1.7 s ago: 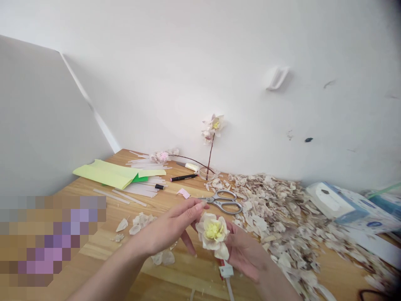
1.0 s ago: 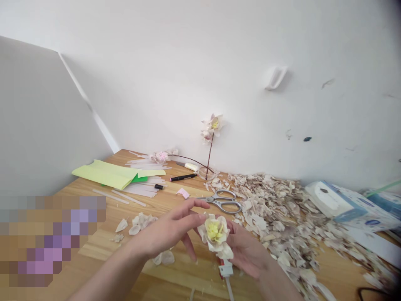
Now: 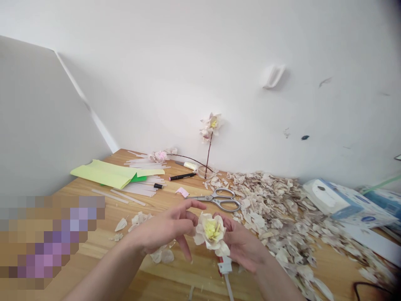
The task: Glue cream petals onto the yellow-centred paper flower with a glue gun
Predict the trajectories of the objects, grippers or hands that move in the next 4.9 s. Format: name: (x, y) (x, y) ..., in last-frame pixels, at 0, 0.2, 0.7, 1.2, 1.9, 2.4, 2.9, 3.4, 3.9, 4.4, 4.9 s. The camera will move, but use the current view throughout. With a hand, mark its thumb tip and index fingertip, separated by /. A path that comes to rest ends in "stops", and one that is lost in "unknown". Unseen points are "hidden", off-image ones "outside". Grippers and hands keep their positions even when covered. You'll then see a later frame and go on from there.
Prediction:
cream paper flower with yellow centre: (211, 231) (210, 231) (209, 231) (211, 231) (215, 220) (197, 254) (177, 276) (181, 269) stops
left hand: (193, 234)/(209, 213) (190, 238)/(209, 214) (196, 239)/(209, 215) (197, 238)/(208, 210) (189, 214)/(193, 194) (181, 197)/(182, 195) (165, 195)/(162, 203) (157, 197)/(154, 211) (174, 221)/(172, 219) (176, 217)/(172, 215) (169, 205)/(170, 207)
right hand: (218, 238)/(214, 224) (217, 238)/(213, 224) (216, 239)/(213, 222) (219, 238)/(217, 225) (221, 229)/(222, 218) (208, 254)/(216, 236) (192, 274)/(188, 260) (208, 262)/(198, 252) (217, 229)/(220, 236) (215, 228)/(217, 235) (188, 235)/(185, 232)

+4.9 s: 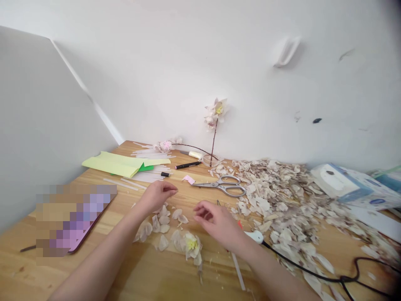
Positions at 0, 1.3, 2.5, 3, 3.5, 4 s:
single cream petal: hidden hidden (161, 200) (185, 208) (191, 211) (193, 208)
left hand: (177, 191)/(178, 192) (163, 180)/(159, 184) (160, 197)/(162, 192) (184, 204)/(187, 193) (186, 209)/(191, 196) (190, 207)/(190, 193)
right hand: (196, 217)/(193, 214) (182, 209)/(177, 204) (184, 205)/(188, 196) (187, 212)/(194, 195) (192, 207)/(195, 194) (196, 200)/(199, 193)

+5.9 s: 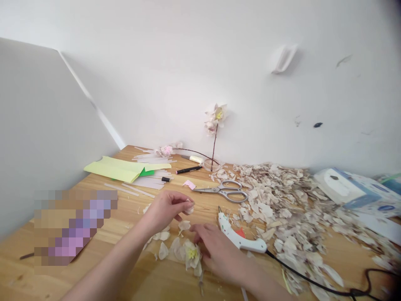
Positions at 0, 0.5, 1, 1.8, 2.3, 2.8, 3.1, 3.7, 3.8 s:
single cream petal: (189, 208) (205, 209) (206, 213) (207, 210) (206, 208) (204, 207) (201, 203) (198, 199) (198, 199)
left hand: (193, 203)/(194, 207) (206, 206)/(210, 209) (209, 212)/(207, 206) (208, 208)/(207, 208) (209, 208)/(206, 205) (207, 203)/(204, 197) (204, 200)/(201, 192) (202, 195)/(200, 191) (202, 195)/(200, 191)
right hand: (207, 253)/(189, 235) (206, 210)/(213, 201) (209, 211)/(216, 200) (212, 207)/(221, 198) (213, 207)/(220, 197) (210, 208)/(219, 201) (231, 196)/(231, 191) (236, 197)/(228, 187) (237, 201)/(228, 191)

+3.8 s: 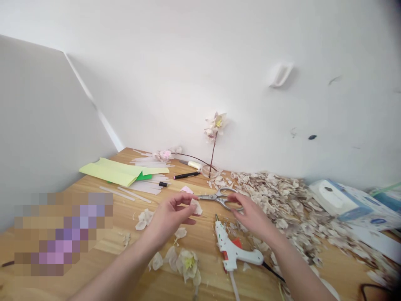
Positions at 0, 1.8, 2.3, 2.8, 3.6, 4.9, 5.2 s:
white glue gun with orange trigger: (231, 250) hidden hidden hidden (255, 239) (236, 241) (231, 255)
left hand: (201, 203)/(199, 198) (201, 211)/(203, 208) (202, 213)/(204, 209) (202, 213)/(204, 209) (202, 211)/(203, 208) (204, 207)/(200, 201) (197, 200)/(194, 195)

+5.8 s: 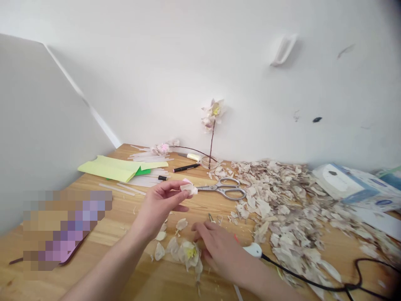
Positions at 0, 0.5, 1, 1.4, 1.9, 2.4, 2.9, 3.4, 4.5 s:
cream paper flower with yellow centre: (190, 253) (205, 239) (228, 211) (233, 204) (233, 200) (226, 204) (209, 238) (210, 254) (214, 258)
single cream petal: (190, 190) (185, 186) (191, 192) (194, 195) (196, 198) (195, 196) (199, 202) (207, 232) (210, 241)
left hand: (190, 190)/(189, 184) (188, 186)/(185, 181) (193, 192)/(191, 186) (197, 195)/(194, 190) (199, 197)/(197, 190) (196, 196)/(194, 189) (196, 200)/(201, 197) (204, 226)/(216, 232) (211, 238)/(223, 245)
right hand: (208, 249)/(194, 239) (210, 244)/(215, 223) (225, 215)/(239, 203) (231, 214)/(245, 201) (227, 211)/(240, 196) (225, 217)/(243, 201) (221, 227)/(230, 201) (230, 247)/(223, 235) (230, 246)/(230, 239)

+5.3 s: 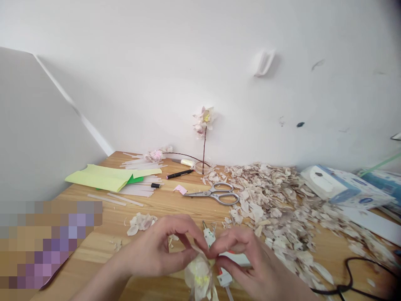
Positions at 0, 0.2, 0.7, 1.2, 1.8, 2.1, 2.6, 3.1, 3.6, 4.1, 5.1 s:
cream paper flower with yellow centre: (200, 275) (200, 277) (198, 276) (199, 273) (210, 226) (213, 222) (216, 222) (220, 217) (219, 213) (220, 208) (190, 245)
left hand: (197, 254)/(208, 253) (192, 254)/(208, 253) (189, 253)/(210, 255) (177, 259)/(215, 251) (186, 212)/(193, 196) (187, 218)/(196, 193) (188, 222)/(204, 202) (193, 260)/(204, 199) (201, 240)/(192, 195) (194, 266)/(190, 195) (159, 192)/(158, 177)
right hand: (222, 257)/(218, 252) (220, 258)/(218, 252) (218, 257)/(217, 252) (217, 254)/(229, 248) (209, 237)/(229, 223) (214, 227)/(234, 222) (218, 223)/(237, 221) (221, 220)/(240, 221) (222, 218)/(240, 219) (220, 214)/(238, 216) (205, 241)/(213, 232)

